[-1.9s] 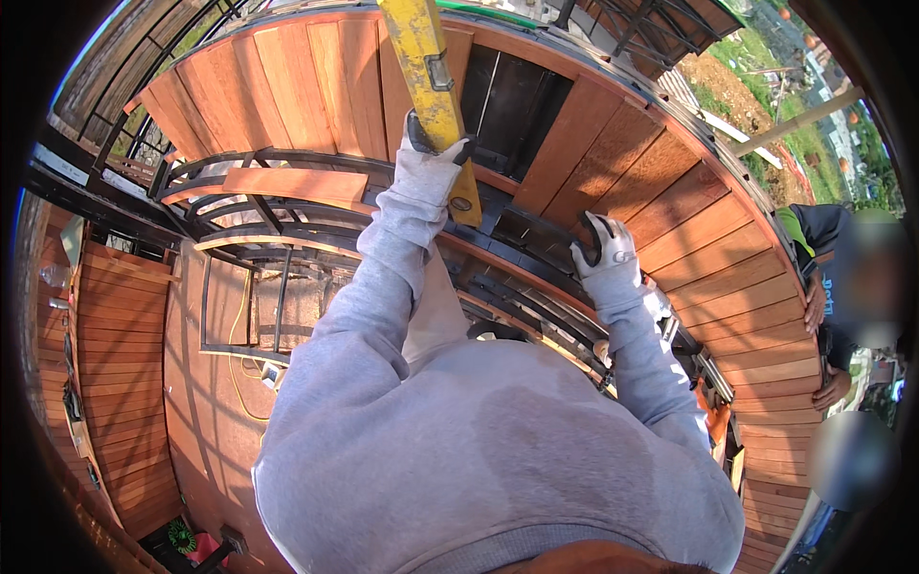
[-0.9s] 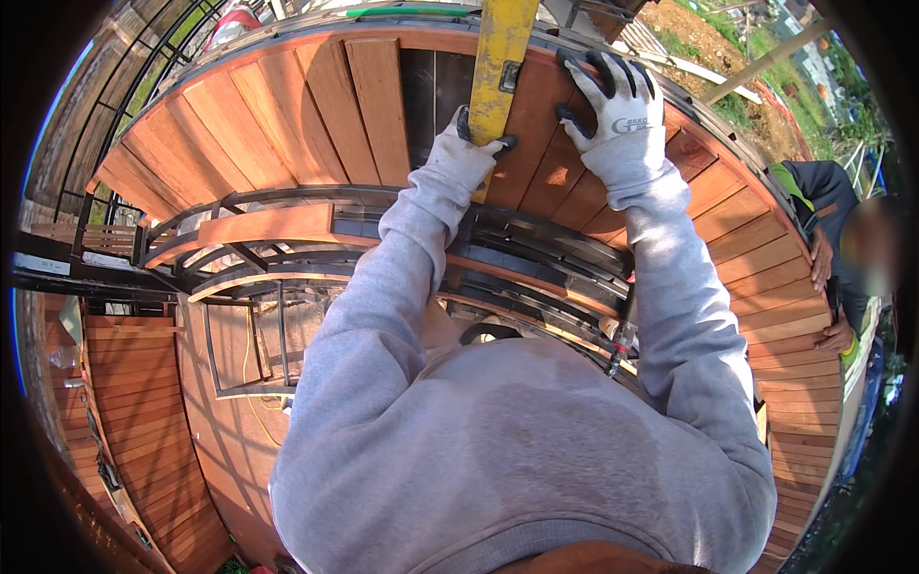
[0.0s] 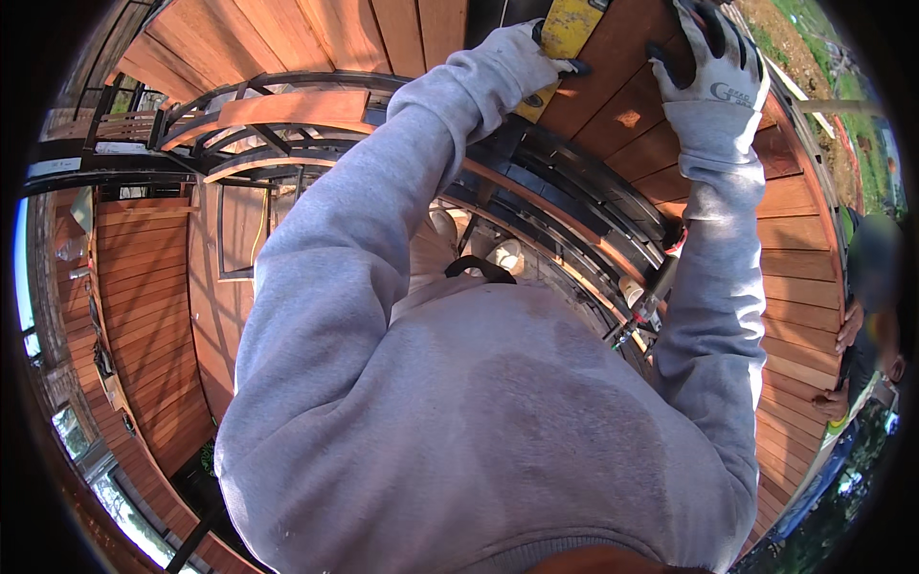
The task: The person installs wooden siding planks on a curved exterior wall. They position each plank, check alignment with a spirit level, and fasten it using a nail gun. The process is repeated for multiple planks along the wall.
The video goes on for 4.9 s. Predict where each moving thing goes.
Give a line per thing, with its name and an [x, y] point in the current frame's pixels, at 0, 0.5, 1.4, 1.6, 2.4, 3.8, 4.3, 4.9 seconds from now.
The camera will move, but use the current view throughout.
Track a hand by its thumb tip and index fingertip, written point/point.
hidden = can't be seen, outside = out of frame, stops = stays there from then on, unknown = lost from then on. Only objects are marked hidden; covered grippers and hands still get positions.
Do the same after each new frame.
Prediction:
yellow spirit level: [569, 29] [558, 43] outside outside [590, 1] [585, 1] [582, 1] outside
left hand: [575, 69]/[565, 42] [572, 75]/[558, 50] [566, 96]/[548, 66] [563, 99]/[545, 70] [557, 108]/[545, 74] stops

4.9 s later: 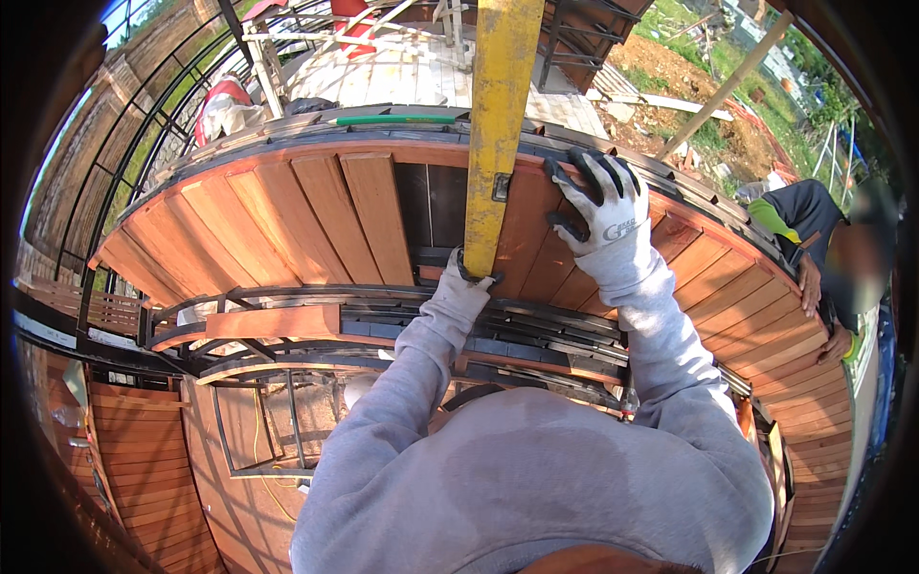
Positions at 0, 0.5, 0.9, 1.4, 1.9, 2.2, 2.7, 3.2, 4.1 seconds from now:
left hand: [495, 277]/[476, 249] [496, 275]/[478, 249] [494, 276]/[475, 250] [494, 276]/[474, 249] [487, 277]/[472, 248] [487, 276]/[472, 248] [489, 276]/[473, 248] [493, 275]/[474, 250] [498, 254]/[463, 218]

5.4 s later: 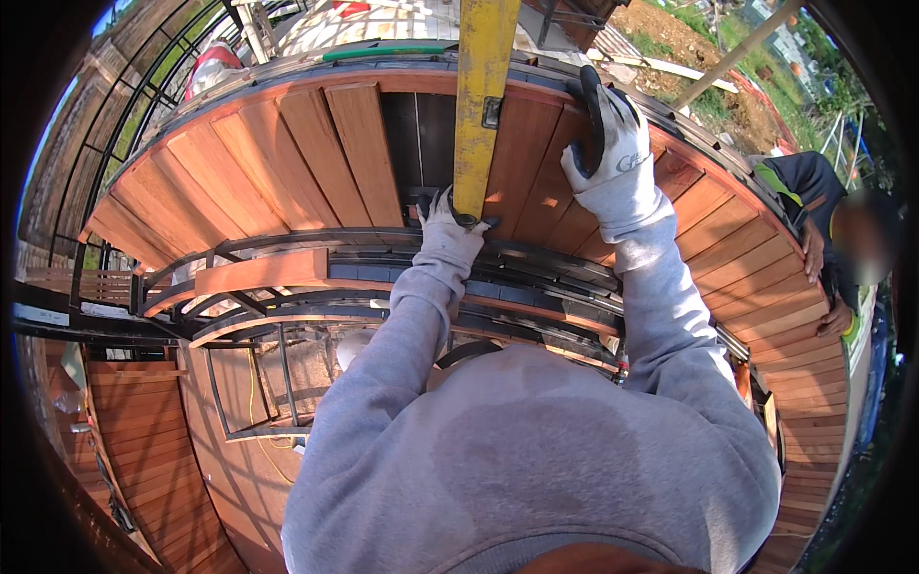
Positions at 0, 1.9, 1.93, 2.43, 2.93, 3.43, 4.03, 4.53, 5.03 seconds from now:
yellow spirit level: [478, 103] [483, 93] [482, 95] [489, 100] [397, 147] [243, 310] [237, 288] [250, 286] [254, 281]
left hand: [488, 221]/[458, 186] [489, 223]/[459, 186] [489, 223]/[459, 186] [497, 176]/[460, 142] [434, 196]/[413, 181] [286, 304]/[286, 302] [252, 279]/[261, 284] [267, 264]/[261, 277] [254, 262]/[260, 279]
right hand: [570, 145]/[582, 80] [544, 149]/[567, 84] [543, 149]/[566, 84] [542, 145]/[562, 86] [536, 142]/[556, 78] [535, 133]/[557, 78] [553, 138]/[576, 83] [529, 147]/[557, 82] [538, 150]/[568, 88]

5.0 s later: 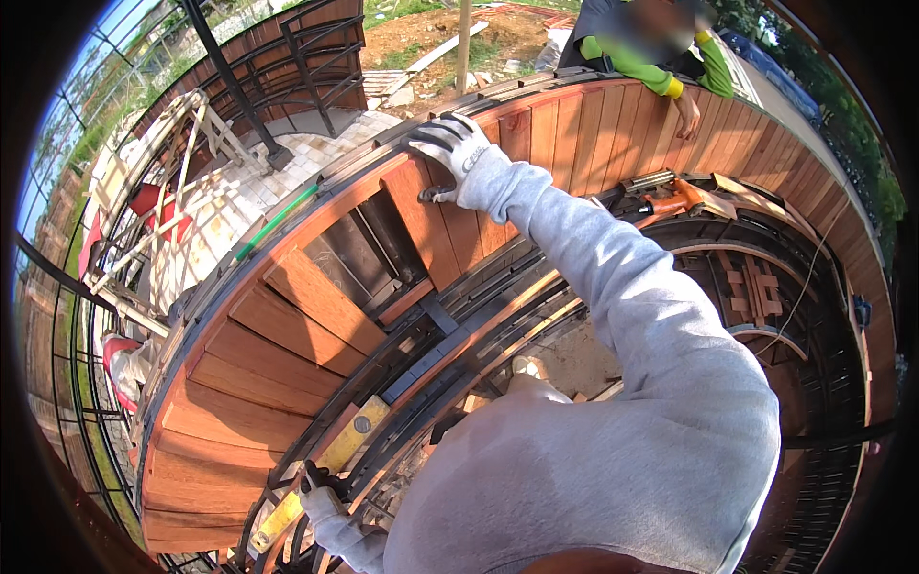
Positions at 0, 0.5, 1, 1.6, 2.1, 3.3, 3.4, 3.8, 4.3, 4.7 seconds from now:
yellow spirit level: [324, 471] [288, 488] stops
silver and red pneumatic nail gun: [615, 198] [615, 198] [615, 198] [615, 198] [606, 192] [539, 201] [518, 195] [482, 181] stops
left hand: [306, 463]/[322, 471] [411, 228]/[373, 180] [398, 208]/[369, 148] [388, 216]/[367, 153] [381, 224]/[361, 155] [404, 209]/[367, 153] [405, 213]/[366, 156] [397, 216]/[359, 159] stops
right hand: [427, 198]/[410, 141] [427, 190]/[410, 134] [422, 196]/[407, 140] [537, 305]/[534, 273] [572, 265]/[581, 230] [518, 270]/[520, 255] [506, 262]/[510, 238] [485, 259]/[484, 232] stops

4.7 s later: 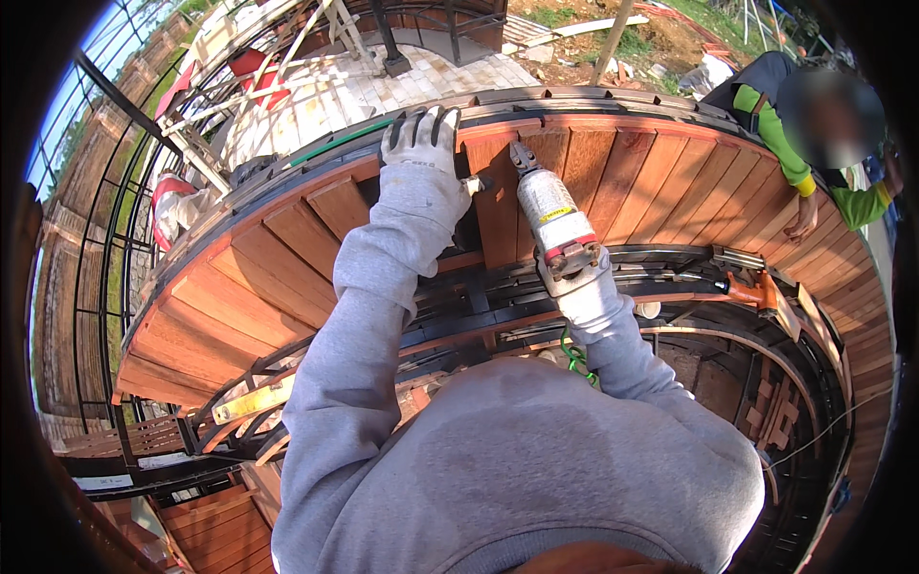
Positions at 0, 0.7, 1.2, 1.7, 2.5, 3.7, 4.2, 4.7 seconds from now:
silver and red pneumatic nail gun: [551, 215] [549, 212] [551, 217] [550, 214] [547, 212] [544, 199] [548, 218] [545, 198]
left hand: [469, 180]/[449, 109] [480, 264]/[460, 235] [473, 251]/[474, 243] [476, 257]/[473, 240] [483, 260]/[474, 256] [483, 266]/[481, 253] stops
right hand: [535, 261]/[546, 232] [547, 246]/[549, 235] [544, 250]/[544, 230] [542, 253]/[546, 230] [547, 259]/[542, 230] [573, 253]/[554, 235] [556, 276]/[552, 252] [556, 266]/[546, 231]

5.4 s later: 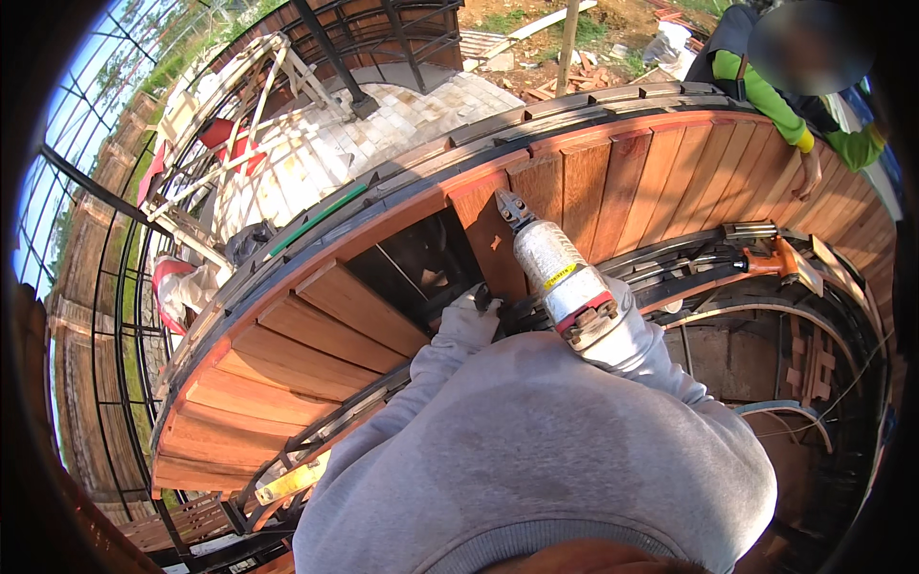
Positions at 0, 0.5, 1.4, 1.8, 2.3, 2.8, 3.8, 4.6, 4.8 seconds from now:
silver and red pneumatic nail gun: [556, 270] [529, 283] [605, 336] [595, 353] [595, 358] [559, 350] [546, 331] [532, 334] [531, 335]
left hand: [498, 303]/[492, 290] [497, 302]/[492, 291] [483, 294]/[479, 280] [472, 292]/[464, 280] [482, 294]/[475, 282] [491, 295]/[480, 279] [489, 295]/[476, 279] [464, 358]/[463, 343] [474, 408]/[471, 395]
right hand: [551, 313]/[550, 271] [544, 305]/[546, 268] [605, 376]/[606, 341] [600, 390]/[597, 359] [604, 387]/[598, 362] [578, 375]/[578, 335] [575, 362]/[559, 318] [568, 343]/[550, 323] [559, 355]/[550, 326]

